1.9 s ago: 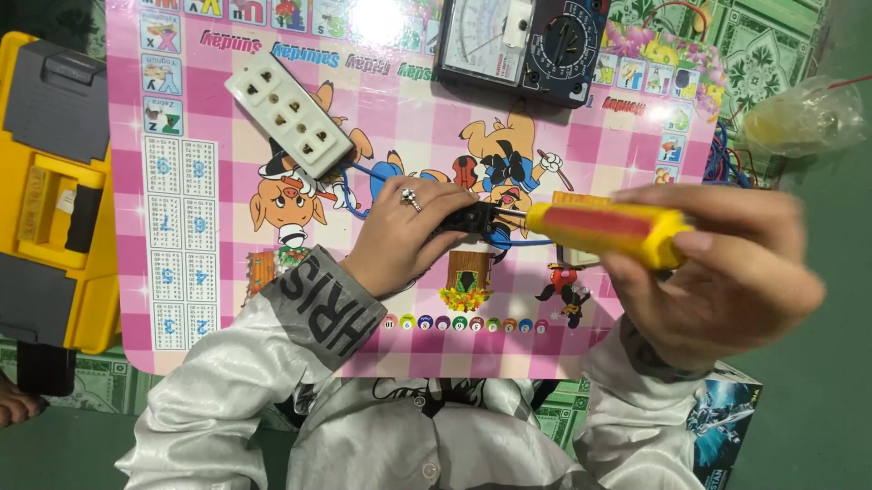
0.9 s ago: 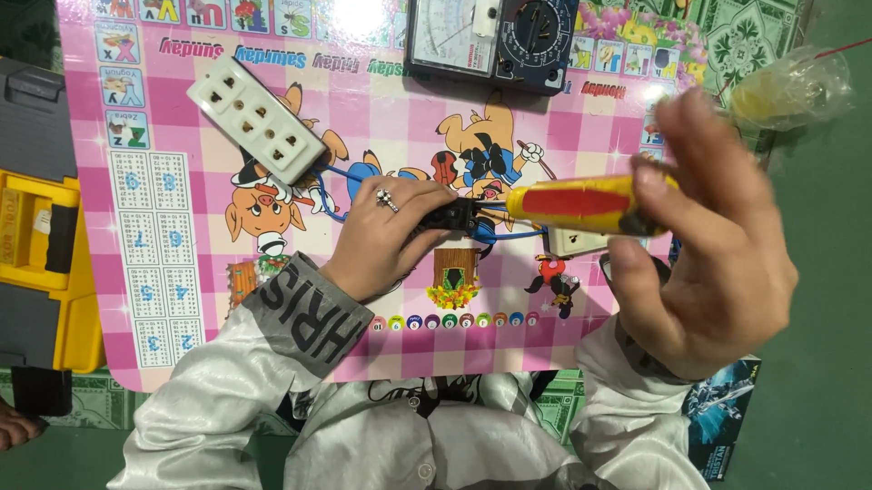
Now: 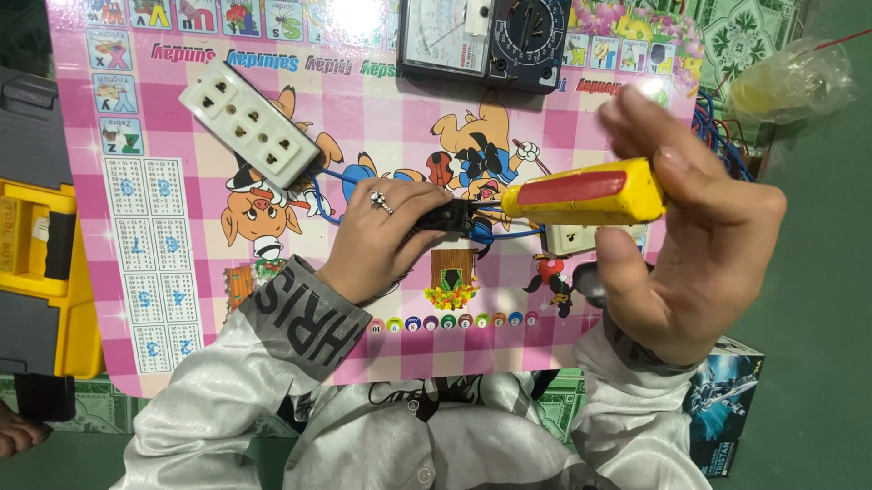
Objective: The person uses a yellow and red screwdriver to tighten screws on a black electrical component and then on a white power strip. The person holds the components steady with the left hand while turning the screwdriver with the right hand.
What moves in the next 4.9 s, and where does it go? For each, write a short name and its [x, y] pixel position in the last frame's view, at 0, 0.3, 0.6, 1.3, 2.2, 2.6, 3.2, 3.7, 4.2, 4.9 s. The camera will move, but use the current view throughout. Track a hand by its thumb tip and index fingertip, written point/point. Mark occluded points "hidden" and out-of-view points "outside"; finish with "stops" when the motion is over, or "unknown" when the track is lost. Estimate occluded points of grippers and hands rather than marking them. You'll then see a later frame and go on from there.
yellow and red screwdriver: [572, 196] [571, 218] [571, 211] [564, 236] [563, 238] [566, 223] [564, 230] [565, 232] [563, 221] [558, 242]
right hand: [612, 230]/[669, 179] [567, 247]/[677, 205] [634, 250]/[646, 180] [589, 265]/[626, 255] [565, 262]/[663, 253] [617, 248]/[613, 220] [599, 261]/[651, 231] [576, 250]/[641, 226] [612, 245]/[651, 206] [568, 278]/[584, 255]

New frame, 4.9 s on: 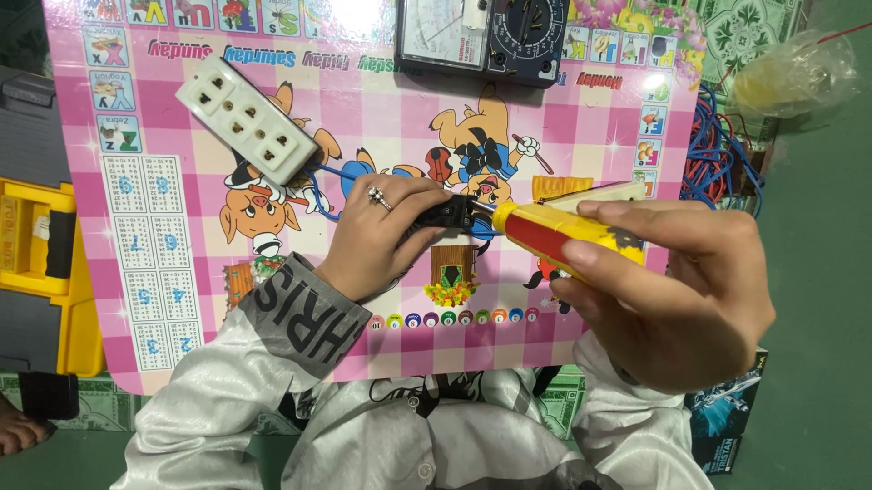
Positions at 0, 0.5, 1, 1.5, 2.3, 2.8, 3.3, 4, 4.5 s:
yellow and red screwdriver: [556, 237] [562, 242] [554, 229] [552, 241] [558, 229] [548, 230] [562, 228] [654, 164] [496, 111]
right hand: [566, 274]/[582, 250] [552, 292]/[632, 241] [572, 260]/[625, 215] [590, 277]/[600, 251] [569, 262]/[624, 210] [538, 265]/[573, 217] [536, 268]/[626, 216] [732, 193]/[828, 125] [540, 138]/[567, 127]

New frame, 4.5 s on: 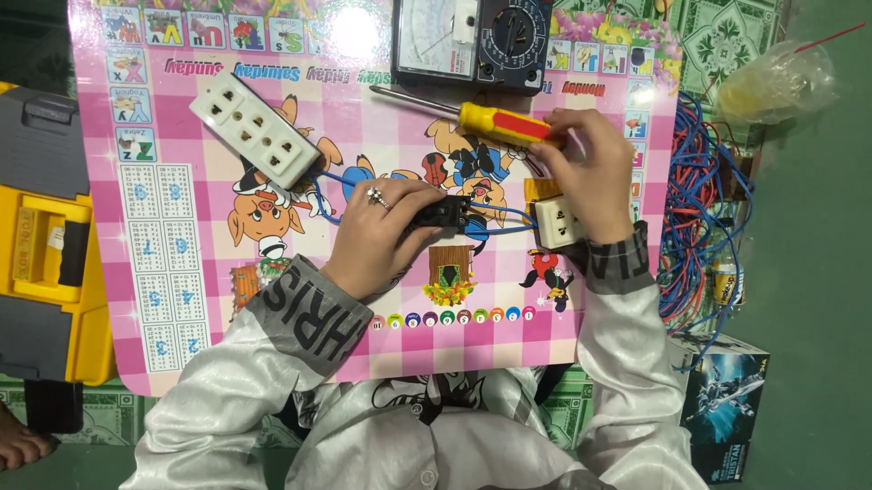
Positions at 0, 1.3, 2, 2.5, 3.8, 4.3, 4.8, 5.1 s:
short blue wire: [505, 230] [497, 235] [485, 242] [483, 242] [483, 222] [489, 223] [480, 222] [479, 224]
left hand: [439, 227]/[441, 195] [448, 238]/[445, 209] [460, 244]/[453, 239] [459, 244]/[452, 243] [436, 222]/[436, 194] [434, 222]/[430, 195] [437, 222]/[433, 199] [437, 223]/[432, 202]
right hand: [527, 143]/[551, 133] [481, 235]/[488, 230] [471, 242]/[482, 238] [471, 244]/[481, 240] [478, 219]/[486, 220] [479, 221]/[489, 221] [468, 217]/[477, 219] [463, 228]/[474, 218]

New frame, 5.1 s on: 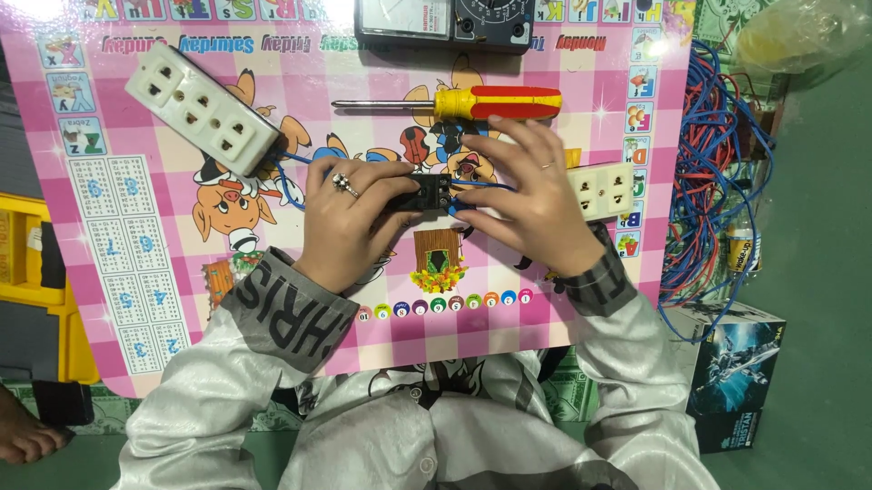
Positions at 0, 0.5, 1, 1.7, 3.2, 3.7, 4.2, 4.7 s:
yellow and red screwdriver: [463, 103] [465, 97] [531, 108] [584, 177] [501, 201] [524, 206] [521, 202] [510, 185]
short blue wire: [469, 206] [492, 200] [492, 200] hidden hidden hidden hidden hidden
left hand: [422, 207]/[415, 184] [430, 201]/[418, 169] [430, 197]/[424, 156] [428, 196]/[424, 158] stops
right hand: [452, 210]/[462, 199] [520, 136]/[543, 104] [587, 125]/[609, 99] [643, 212]/[642, 121] [555, 252]/[546, 192] [530, 228]/[572, 225] [504, 285]/[612, 200] [567, 260]/[554, 182]

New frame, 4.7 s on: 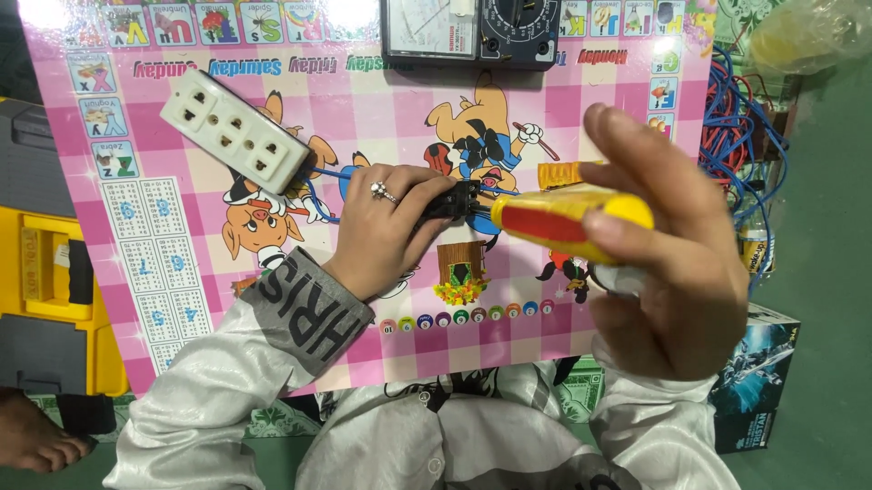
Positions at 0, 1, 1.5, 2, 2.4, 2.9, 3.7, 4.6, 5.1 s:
yellow and red screwdriver: [559, 222] [558, 234] [554, 242] [560, 243] [562, 251] [553, 246] [544, 226] [548, 235] [551, 243]
right hand: [613, 293]/[598, 215] [562, 309]/[585, 234] [577, 278]/[547, 262] [538, 299]/[637, 232] [538, 277]/[582, 260] [546, 321]/[581, 233] [563, 343]/[584, 204] [568, 284]/[586, 208] [527, 261]/[563, 255]

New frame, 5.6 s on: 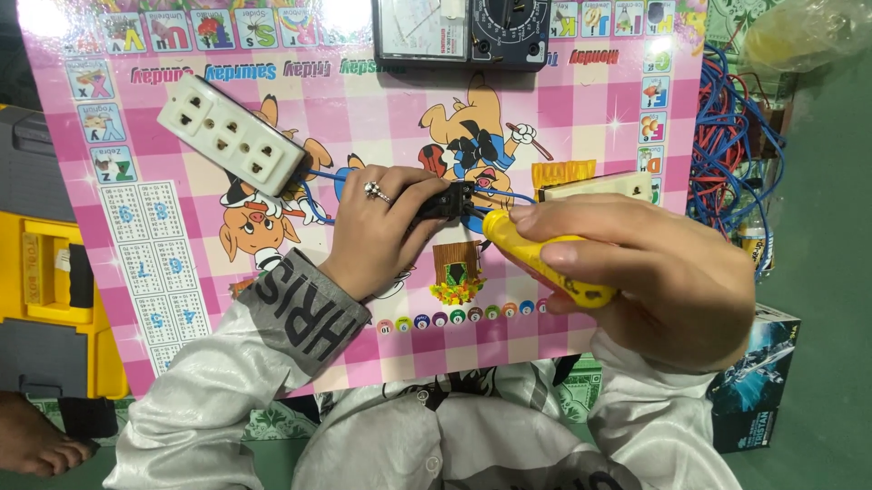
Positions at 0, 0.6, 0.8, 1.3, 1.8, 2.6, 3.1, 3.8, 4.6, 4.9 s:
yellow and red screwdriver: [534, 250] [532, 261] [539, 261] [546, 265] [557, 242] [582, 224] [549, 228] [533, 239] [529, 249] [617, 285]
right hand: [555, 263]/[552, 256] [518, 305]/[560, 253] [523, 316]/[569, 258] [531, 326]/[596, 253] [537, 282]/[616, 212] [581, 240]/[658, 187] [552, 294]/[580, 207] [542, 256]/[559, 228] [529, 262]/[547, 247] [659, 338]/[661, 291]

